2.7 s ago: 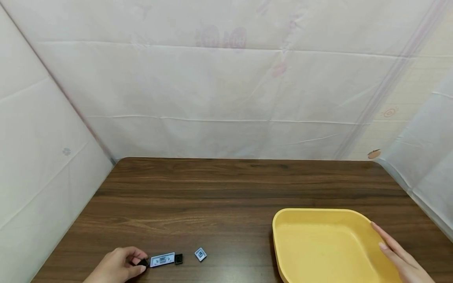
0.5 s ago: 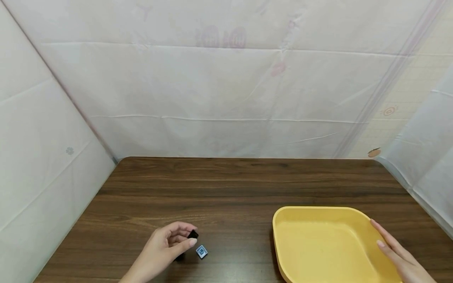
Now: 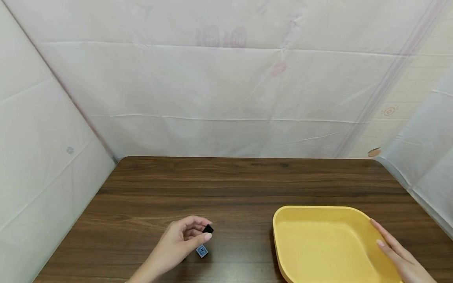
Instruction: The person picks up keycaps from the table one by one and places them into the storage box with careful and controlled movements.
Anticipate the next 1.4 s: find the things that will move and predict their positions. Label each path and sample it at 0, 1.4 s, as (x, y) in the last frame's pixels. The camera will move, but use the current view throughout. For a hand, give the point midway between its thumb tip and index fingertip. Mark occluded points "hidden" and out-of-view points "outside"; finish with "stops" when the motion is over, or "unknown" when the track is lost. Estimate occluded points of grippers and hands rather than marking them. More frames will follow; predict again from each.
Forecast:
small black keycap: (208, 230) (256, 226)
left hand: (205, 232) (254, 229)

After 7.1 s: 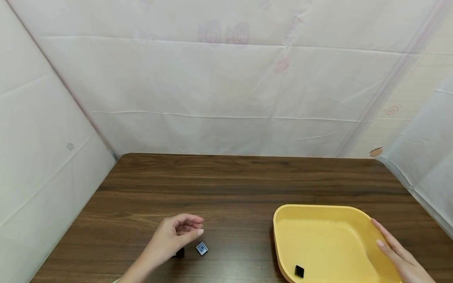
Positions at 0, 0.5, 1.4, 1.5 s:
left hand: (197, 228) (177, 227) (165, 241) (164, 243)

